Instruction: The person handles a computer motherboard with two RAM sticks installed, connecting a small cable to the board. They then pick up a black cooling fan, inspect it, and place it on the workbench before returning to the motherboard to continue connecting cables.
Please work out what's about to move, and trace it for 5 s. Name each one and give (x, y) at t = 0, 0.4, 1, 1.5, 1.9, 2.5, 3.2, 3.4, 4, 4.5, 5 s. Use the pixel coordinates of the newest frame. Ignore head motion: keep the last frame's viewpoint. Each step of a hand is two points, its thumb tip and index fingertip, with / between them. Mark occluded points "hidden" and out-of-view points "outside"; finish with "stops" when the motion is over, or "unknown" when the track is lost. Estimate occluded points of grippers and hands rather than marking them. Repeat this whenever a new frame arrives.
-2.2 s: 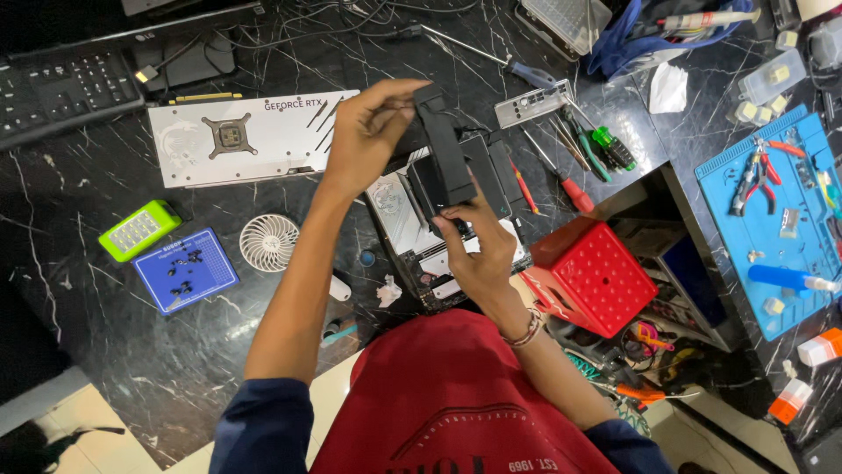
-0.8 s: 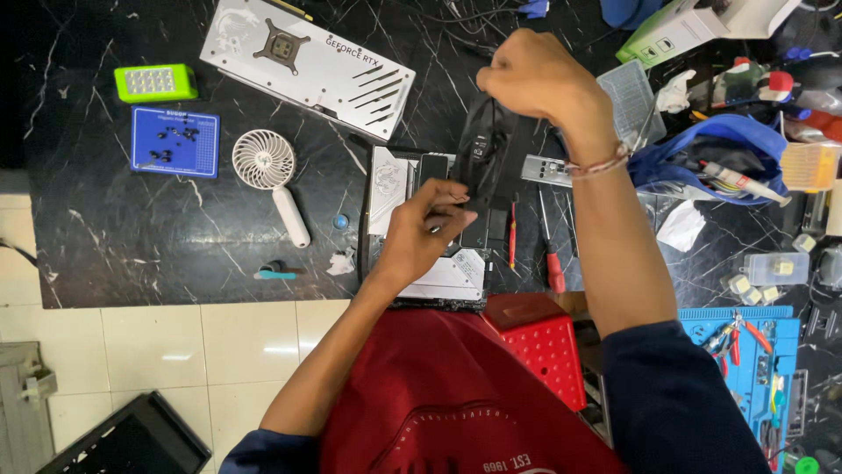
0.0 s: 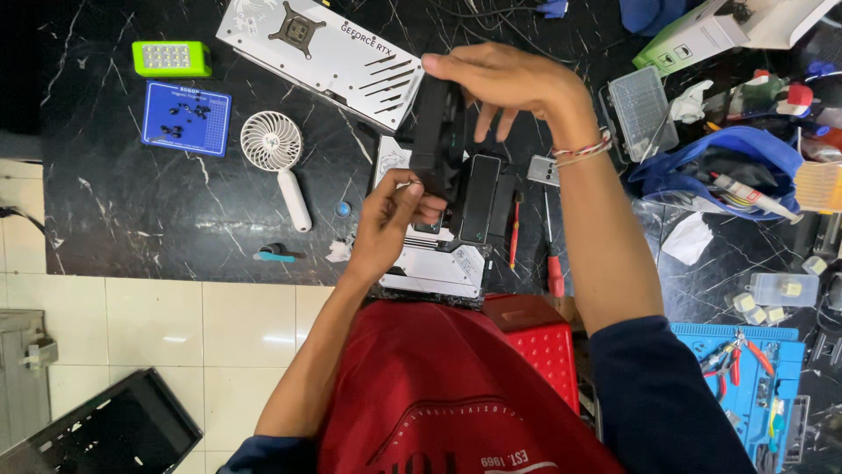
black cooling fan: (438, 134) (425, 104) (498, 41) (538, 41) (614, 57) (573, 126) (516, 119) (517, 121) (519, 107) stops
left hand: (418, 187)/(424, 191) (412, 171)/(416, 173) (464, 116)/(468, 111) (497, 110)/(495, 95) (545, 112)/(555, 81) (487, 106)/(485, 116) (450, 100)/(475, 55) (449, 105)/(471, 43) (503, 150)/(510, 153) (500, 151)/(512, 146) (491, 129)/(506, 131)
right hand: (426, 63)/(438, 81) (435, 59)/(425, 57) (516, 30)/outside (542, 37)/outside (657, 43)/(657, 49) (608, 102)/(601, 114) (545, 110)/(545, 115) (544, 116)/(560, 117) (538, 159)/(539, 142) (533, 178)/(528, 164) (539, 184)/(532, 172)

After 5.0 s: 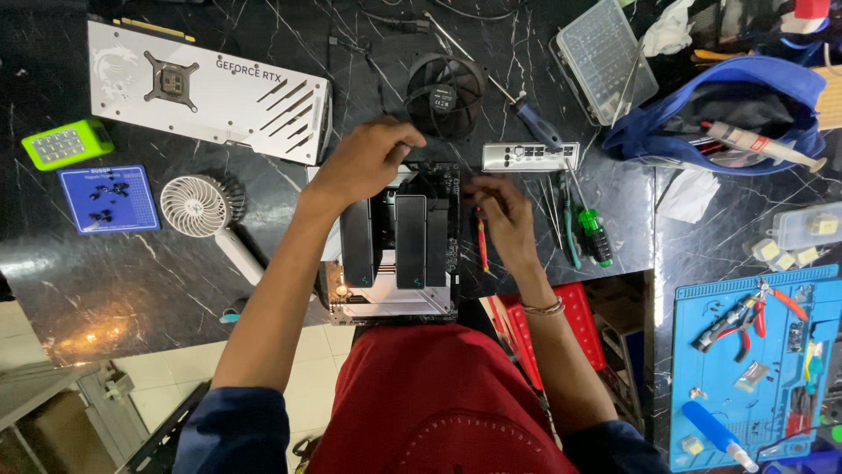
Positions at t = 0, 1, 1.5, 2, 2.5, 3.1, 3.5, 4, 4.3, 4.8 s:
left hand: (406, 151)/(426, 148) (442, 196)/(446, 194) (430, 203)/(437, 204) (433, 209)/(454, 197) (433, 199)/(448, 193) (426, 194)/(436, 190) (421, 186)/(437, 185) (422, 190)/(433, 193) (420, 190)/(431, 193) (414, 190)/(433, 191)
right hand: (480, 197)/(472, 182) (466, 239)/(454, 229) (453, 278)/(455, 264) (404, 282)/(441, 275) (405, 280)/(456, 280) (424, 287)/(434, 291) (424, 286)/(436, 290) (423, 286)/(436, 290) (422, 282)/(430, 285) (400, 273)/(419, 290)

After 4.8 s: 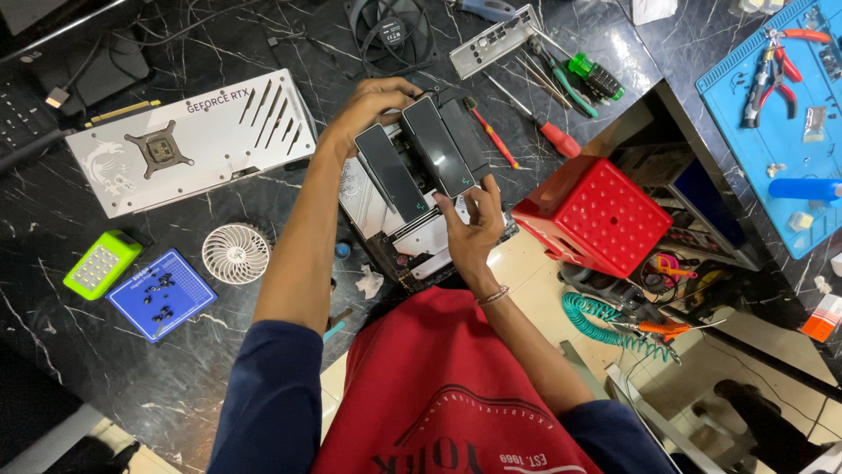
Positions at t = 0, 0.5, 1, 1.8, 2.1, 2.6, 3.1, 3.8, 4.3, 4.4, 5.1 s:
black cooling fan: (464, 136) (465, 135) (464, 138) (468, 138) (470, 131) (465, 96) (477, 62) (490, 89) (490, 98) (489, 99) (469, 77)
left hand: (408, 102)/(424, 98) (410, 102)/(423, 98) (409, 102)/(423, 98) (419, 97)/(423, 82) (415, 98)/(424, 74) (417, 88)/(418, 61) (430, 72)/(432, 38) (446, 64)/outside (453, 60)/(451, 44) (441, 60)/(447, 48) (431, 65)/(410, 57)
right hand: (438, 198)/(463, 201) (438, 197)/(467, 202) (460, 198)/(473, 208) (464, 187)/(475, 193) (475, 177)/(483, 179) (482, 143)/(491, 136) (511, 70)/(517, 75) (466, 38)/(479, 28) (457, 67)/(474, 34) (458, 68)/(473, 38) (490, 137)/(530, 118)

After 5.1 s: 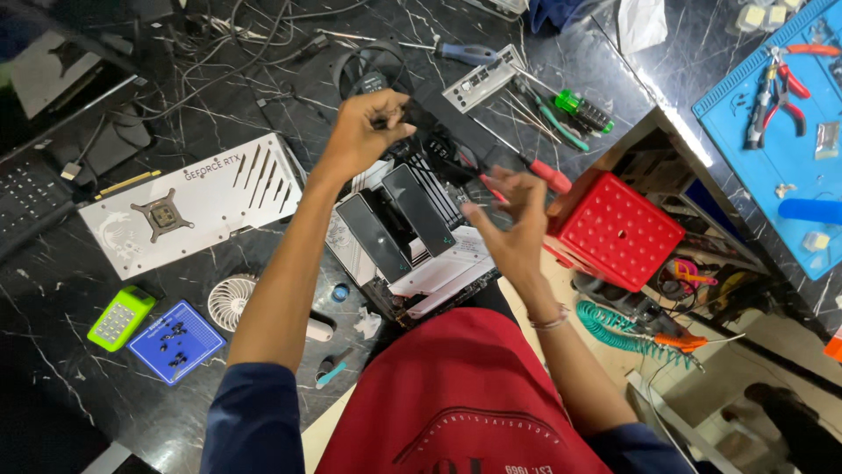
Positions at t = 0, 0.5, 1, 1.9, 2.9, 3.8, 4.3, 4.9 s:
black cooling fan: (449, 137) (445, 110) (464, 133) (457, 181) (437, 191) stops
left hand: (409, 131)/(385, 131) (406, 108)/(379, 106) (423, 133)/(406, 125) (422, 145)/(414, 157) (405, 164)/(407, 166) (402, 160)/(401, 168) (376, 192)/(396, 168) (379, 195)/(385, 172)
right hand: (467, 205)/(506, 185) (460, 166)/(465, 164) (476, 174)/(478, 171) (471, 222)/(470, 222) (453, 248)/(456, 247) (451, 248)/(454, 256) (432, 253)/(452, 253) (433, 253)/(447, 260)

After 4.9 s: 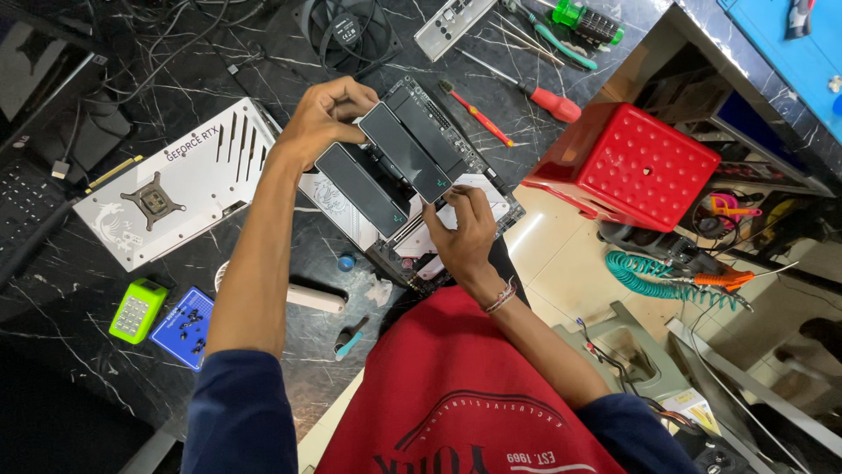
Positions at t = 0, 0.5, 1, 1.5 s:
left hand: (365, 143)/(365, 114) (360, 129)/(377, 107) (376, 54)/(382, 86) (383, 96)/(388, 92)
right hand: (431, 199)/(446, 203) (449, 193)/(458, 197) (471, 146)/(448, 131) (427, 103)/(413, 100)

